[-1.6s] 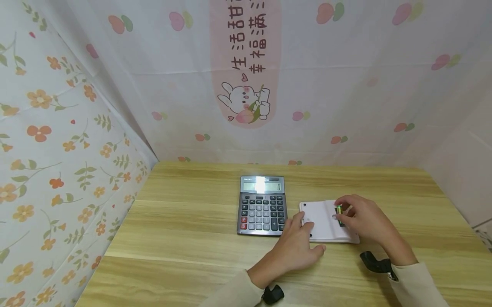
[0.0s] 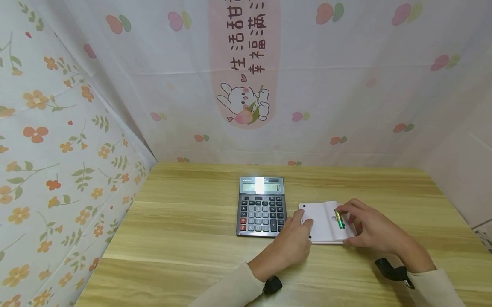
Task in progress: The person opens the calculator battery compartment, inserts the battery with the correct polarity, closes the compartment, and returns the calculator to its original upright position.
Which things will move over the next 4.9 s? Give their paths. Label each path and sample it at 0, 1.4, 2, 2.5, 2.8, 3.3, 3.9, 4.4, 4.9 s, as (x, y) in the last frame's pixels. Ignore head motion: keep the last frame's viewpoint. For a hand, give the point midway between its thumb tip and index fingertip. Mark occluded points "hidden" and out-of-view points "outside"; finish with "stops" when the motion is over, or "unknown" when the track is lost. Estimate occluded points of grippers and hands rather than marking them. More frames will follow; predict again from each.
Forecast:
right hand: (342, 228) (344, 232) (344, 230) (343, 229) (342, 229) (342, 230) (357, 218) (371, 213) (374, 218)

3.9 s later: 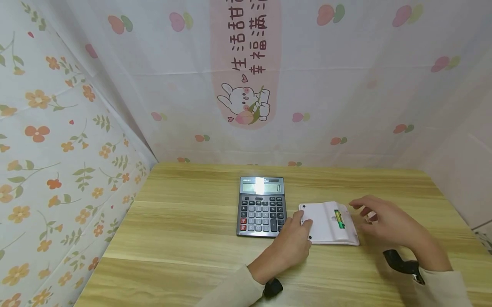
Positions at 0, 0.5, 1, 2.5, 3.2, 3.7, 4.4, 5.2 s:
pink battery cover: (370, 218) (370, 218) (372, 219) (361, 217) (348, 219) (347, 218) (346, 219) (341, 218)
right hand: (357, 218) (371, 213) (374, 218) (361, 219) (346, 220) (344, 220) stops

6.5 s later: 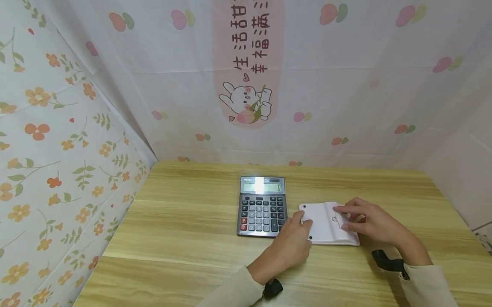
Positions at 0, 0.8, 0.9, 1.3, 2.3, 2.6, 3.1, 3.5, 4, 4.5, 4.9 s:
pink battery cover: (340, 219) (339, 220) (339, 220) (339, 220) (339, 220) (339, 219) (339, 219) (339, 219) (339, 216) (340, 214) (341, 209)
left hand: (314, 233) (313, 233) (313, 233) (313, 233) (314, 233) (313, 233) (312, 233) (312, 233) (315, 232) (315, 230) (318, 225)
right hand: (341, 221) (343, 221) (343, 222) (344, 222) (346, 216) (349, 211) (348, 213) (348, 212) (348, 209) (351, 209) (353, 207)

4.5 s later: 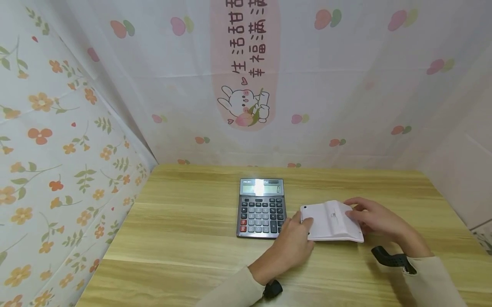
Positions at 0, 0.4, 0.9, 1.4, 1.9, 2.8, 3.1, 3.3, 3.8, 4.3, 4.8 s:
pink calculator: (331, 222) (333, 218) (334, 213) (332, 209) (333, 212) (331, 216) (331, 218) stops
pink battery cover: (338, 214) (339, 210) (342, 203) hidden hidden hidden hidden hidden hidden hidden hidden
left hand: (314, 231) (317, 225) (319, 222) (324, 224) (324, 230) (323, 233) stops
right hand: (349, 210) (352, 208) (359, 201) (361, 198) (359, 196) (356, 198) (352, 197) (349, 198) (347, 198) stops

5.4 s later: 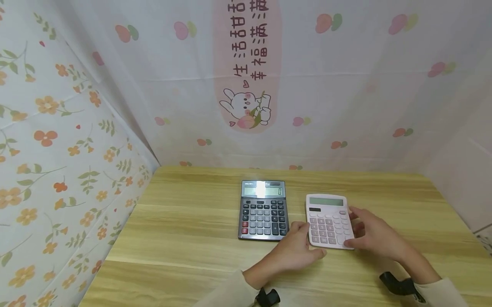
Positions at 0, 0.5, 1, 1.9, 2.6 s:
pink calculator: (329, 221) (328, 220) (324, 214) (321, 207) hidden
left hand: (323, 239) (322, 236) (321, 230) (319, 224) unknown
right hand: (347, 226) (349, 232) (345, 225) (337, 219) unknown

